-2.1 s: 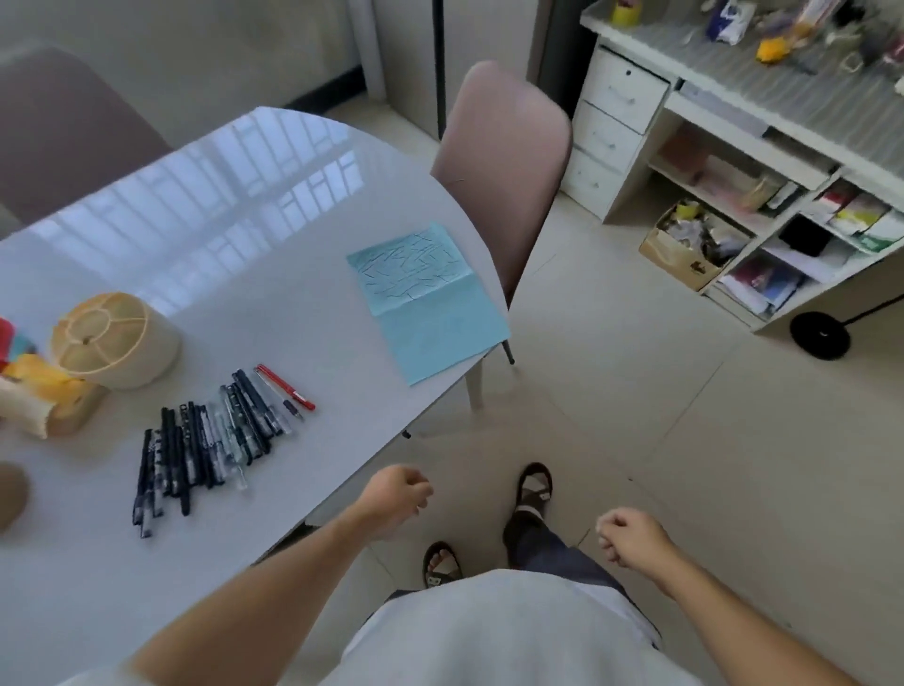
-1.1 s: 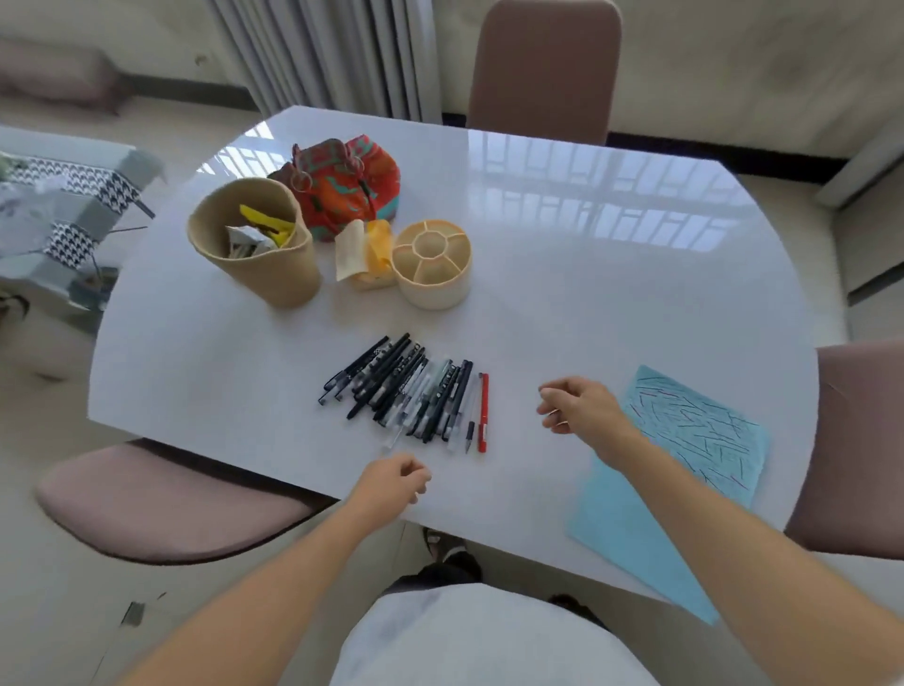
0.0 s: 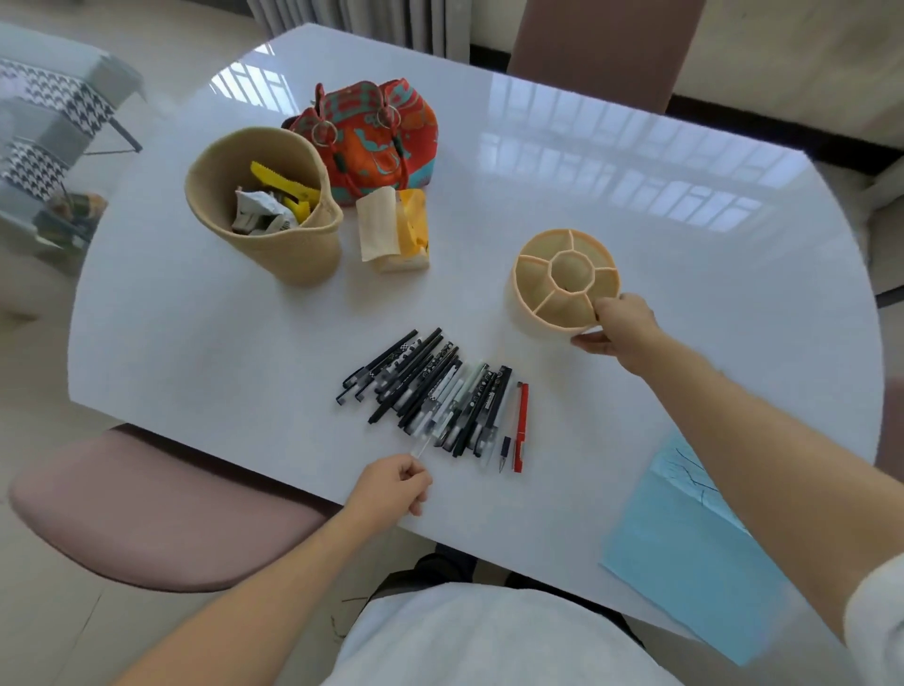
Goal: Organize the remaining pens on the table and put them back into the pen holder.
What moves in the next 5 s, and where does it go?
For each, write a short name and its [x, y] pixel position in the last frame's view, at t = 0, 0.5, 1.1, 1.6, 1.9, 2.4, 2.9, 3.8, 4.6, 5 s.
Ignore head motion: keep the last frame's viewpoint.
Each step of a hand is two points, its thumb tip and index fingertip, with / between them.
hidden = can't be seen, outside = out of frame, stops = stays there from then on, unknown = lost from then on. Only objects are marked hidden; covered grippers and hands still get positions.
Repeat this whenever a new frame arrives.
round beige pen holder: [566, 281] [646, 413] [642, 415] [635, 419] [652, 426] [640, 421] stops
red pen: [521, 426] [521, 426] [522, 425] [589, 372] [655, 384] [638, 402] stops
left hand: [424, 480]/[425, 489] [494, 462]/[496, 469] [531, 433]/[509, 443] [608, 392]/[597, 390] [671, 411]/[647, 407] [549, 424]/[536, 421] [519, 445]/[512, 427] [453, 402]/[450, 400] [460, 406]/[455, 404] [475, 398]/[471, 404]
right hand: [584, 313]/[586, 308] [672, 439]/[672, 430] [678, 433]/[669, 436] [671, 443]/[667, 442] [666, 441]/[671, 444] [681, 432]/[679, 433] [680, 432]/[678, 432] [683, 427]/[681, 432] stops

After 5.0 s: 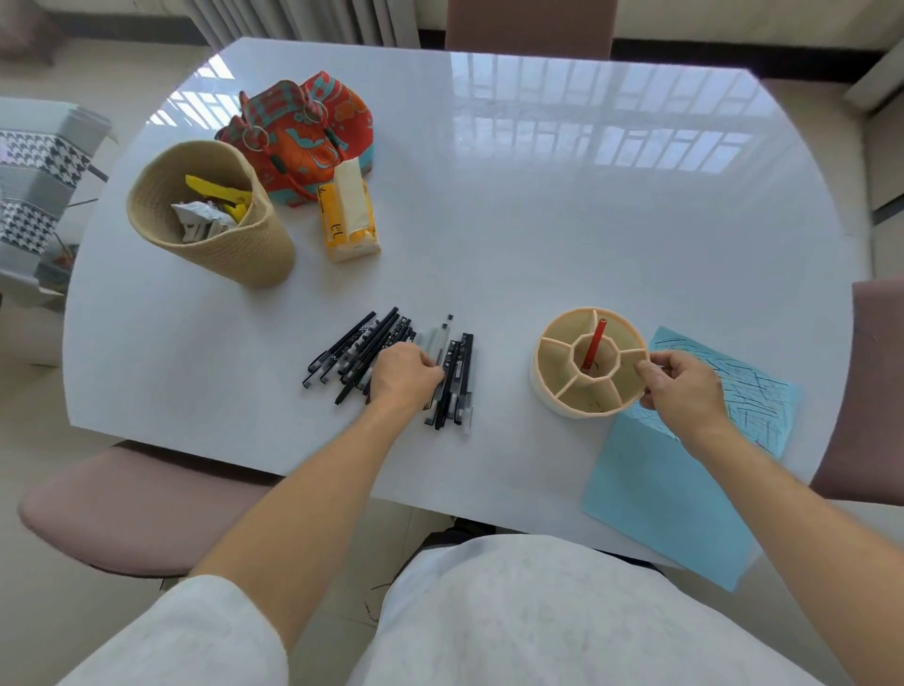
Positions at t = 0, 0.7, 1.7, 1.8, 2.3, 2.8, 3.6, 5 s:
round beige pen holder: [590, 362] [595, 362] [588, 361] [589, 361] [589, 362] [589, 361] [568, 349] [562, 348]
clear pens with black ends: [442, 339] [556, 344] [523, 375] stops
bunch of solid black pens: [370, 352] [370, 352] [370, 352] [370, 352] [370, 352] [383, 347] [388, 341] [390, 341]
left hand: [434, 367]/[433, 373] [562, 350]/[551, 354] [449, 373]/[445, 371] [451, 370]/[445, 372] [447, 368]/[450, 371] [389, 378]/[391, 391] [381, 372]/[379, 370] [394, 367]/[382, 373]
right hand: [638, 361]/[638, 364] [640, 359]/[635, 362] [642, 368]/[640, 362] [642, 368]/[640, 362] [645, 367]/[641, 363] [645, 358]/[637, 358] [619, 363]/[616, 352] [613, 356]/[608, 349]

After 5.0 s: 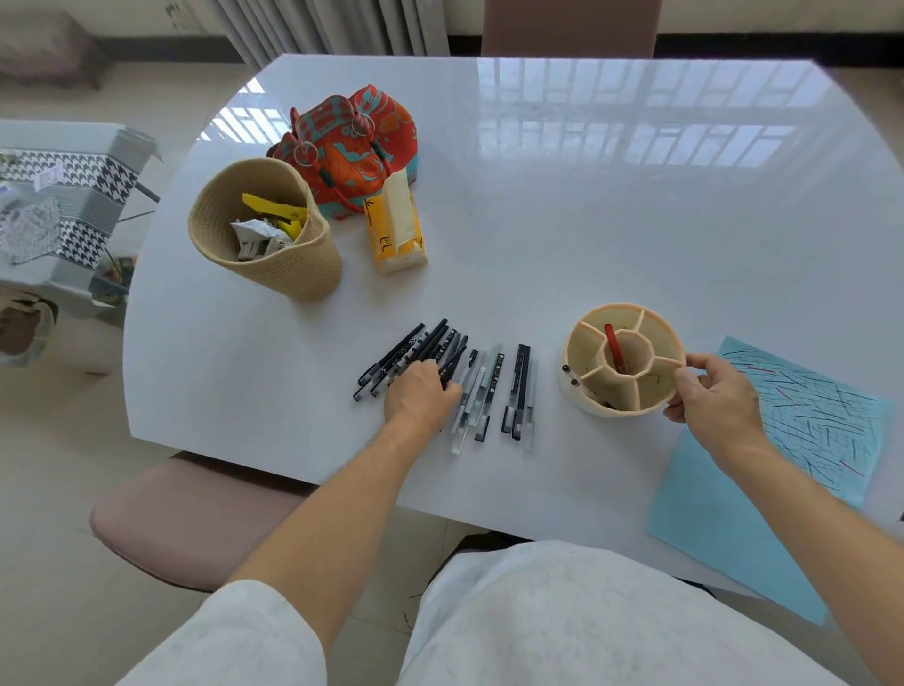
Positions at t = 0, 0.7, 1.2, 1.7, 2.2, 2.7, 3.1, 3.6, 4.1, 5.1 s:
round beige pen holder: [623, 361] [619, 358] [618, 359] [618, 359] [599, 361] [599, 361] [599, 361] [599, 360] [597, 361] [603, 356]
bunch of solid black pens: [442, 354] [426, 353] [427, 352] [445, 375] [507, 308] [546, 318] [564, 366] [598, 396] stops
left hand: [446, 380]/[434, 386] [415, 382]/[413, 385] [428, 388]/[419, 395] [448, 385]/[446, 394] [533, 329]/[526, 322] [569, 328]/[564, 322] [560, 341]/[562, 333] [543, 415]/[548, 387] [440, 376]/[441, 367] [459, 386]/[455, 381]
right hand: [681, 370]/[674, 363] [676, 368]/[670, 361] [677, 367]/[669, 362] [675, 368]/[668, 364] [649, 384]/[646, 381] [652, 362]/[648, 362] [657, 340]/[653, 350] [646, 405]/[653, 381] [657, 375]/[657, 367] [657, 374]/[658, 374]

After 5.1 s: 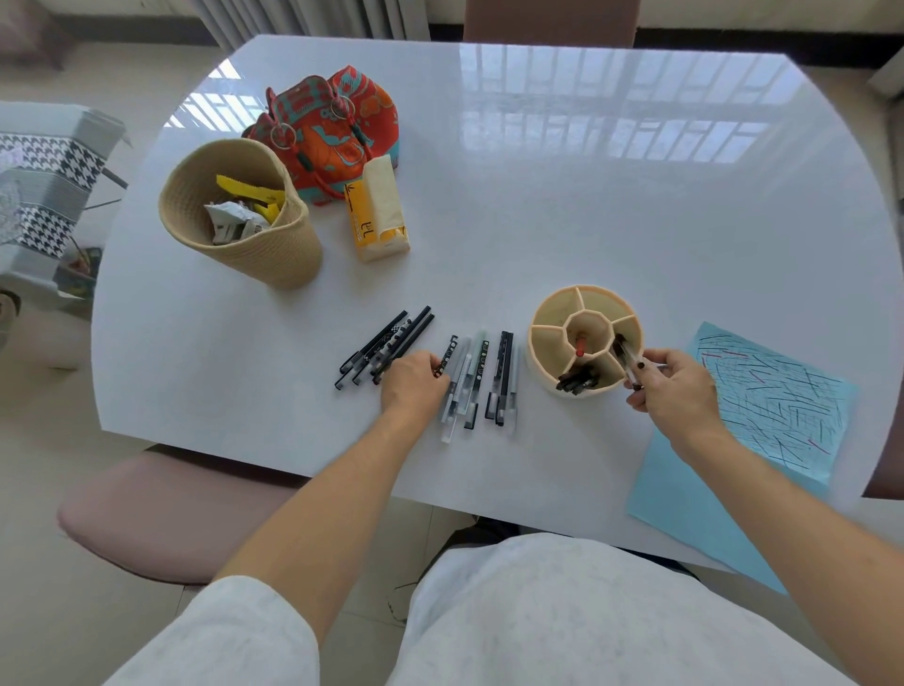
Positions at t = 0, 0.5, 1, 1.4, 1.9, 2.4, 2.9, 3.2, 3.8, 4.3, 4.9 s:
bunch of black-and-white pens: [445, 358] [446, 381] [443, 368] [488, 361] [473, 352] [492, 346] [490, 376] [493, 363] [536, 299] [552, 353] [563, 370]
left hand: [442, 373]/[438, 368] [446, 380]/[453, 380] [448, 381]/[449, 383] [490, 373]/[474, 377] [475, 344]/[477, 351] [506, 368]/[497, 376] [496, 365]/[503, 367] [501, 353]/[508, 351] [549, 298]/[547, 290] [566, 303]/[554, 290] [489, 390]/[485, 384]
right hand: [637, 359]/[637, 358] [640, 358]/[637, 355] [641, 355]/[636, 355] [639, 353]/[637, 355] [639, 357]/[637, 356] [638, 361]/[636, 362] [638, 360]/[632, 367] [638, 361]/[634, 364] [631, 365]/[633, 361] [635, 360]/[635, 344] [644, 380]/[644, 370]

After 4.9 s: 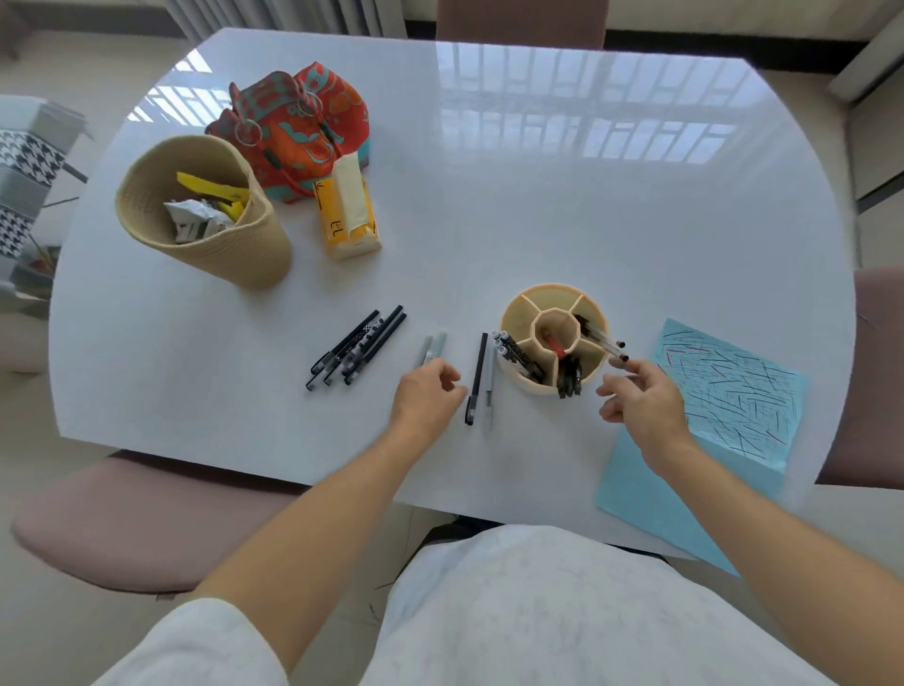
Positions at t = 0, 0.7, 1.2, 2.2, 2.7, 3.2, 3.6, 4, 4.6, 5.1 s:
bunch of black capped pens: [356, 347] [356, 347] [372, 333] [355, 321] [457, 287] [514, 290] [505, 304] [514, 312] stops
black pen with clear cap: hidden hidden hidden [365, 365] [365, 365] [365, 365] [365, 365] [365, 365] [369, 352] [411, 367]
left hand: [461, 388]/[458, 382] [399, 365]/[401, 376] [379, 347]/[372, 346] [376, 337]/[363, 346] [466, 280]/[470, 276] [518, 296]/[523, 279] [507, 310]/[511, 298] [480, 289]/[474, 277] [368, 364]/[361, 357] [411, 368]/[410, 361]
right hand: [611, 376]/[611, 366] [601, 353]/[600, 349] [600, 351]/[599, 350] [603, 345]/[596, 346] [603, 348]/[596, 349] [602, 346]/[595, 348] [601, 344]/[595, 346] [601, 344]/[595, 345] [602, 384]/[604, 358] [581, 369]/[599, 359]

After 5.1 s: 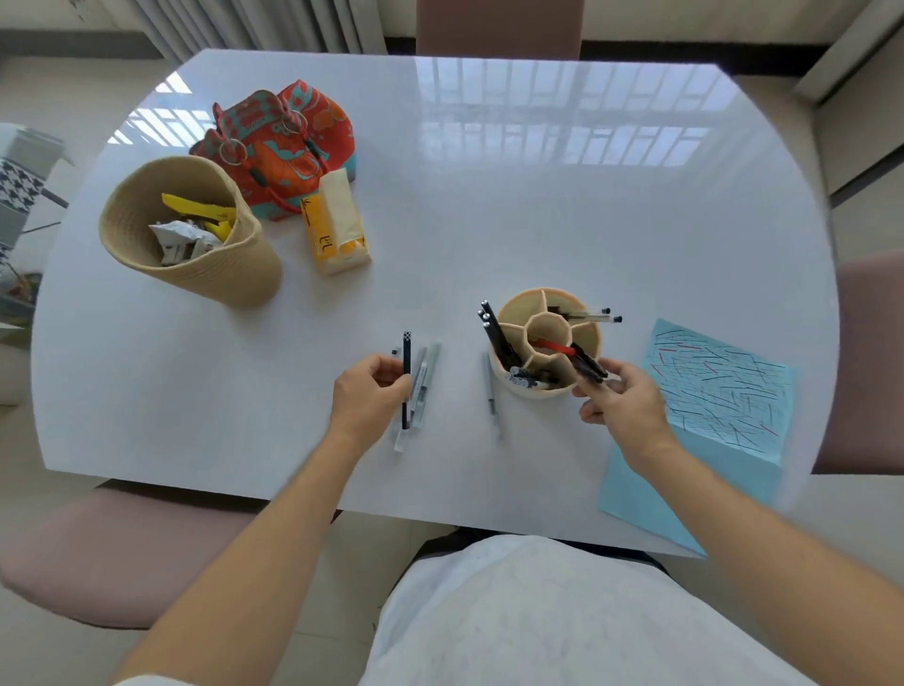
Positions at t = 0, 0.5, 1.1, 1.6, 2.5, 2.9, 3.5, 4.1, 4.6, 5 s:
black pen with clear cap: [407, 379] [481, 369] [494, 357] hidden hidden hidden hidden hidden hidden hidden
black-and-white patterned pen: [382, 378] [382, 378] [382, 378] [382, 378] [394, 375] [387, 378] [495, 360] hidden hidden hidden
left hand: [406, 380]/[405, 373] [483, 370]/[476, 369] [502, 358]/[491, 364] [421, 381]/[423, 374] [390, 390]/[389, 387] [398, 391]/[403, 389] [505, 352]/[510, 358] [429, 362]/[427, 359] [415, 395]/[398, 392] [411, 397]/[397, 391]
right hand: [576, 372]/[593, 362] [576, 368]/[589, 371] [551, 383]/[559, 397] [558, 382]/[562, 397] [577, 378]/[574, 394] [579, 373]/[575, 392] [548, 382]/[549, 404] [573, 373]/[569, 394] stops

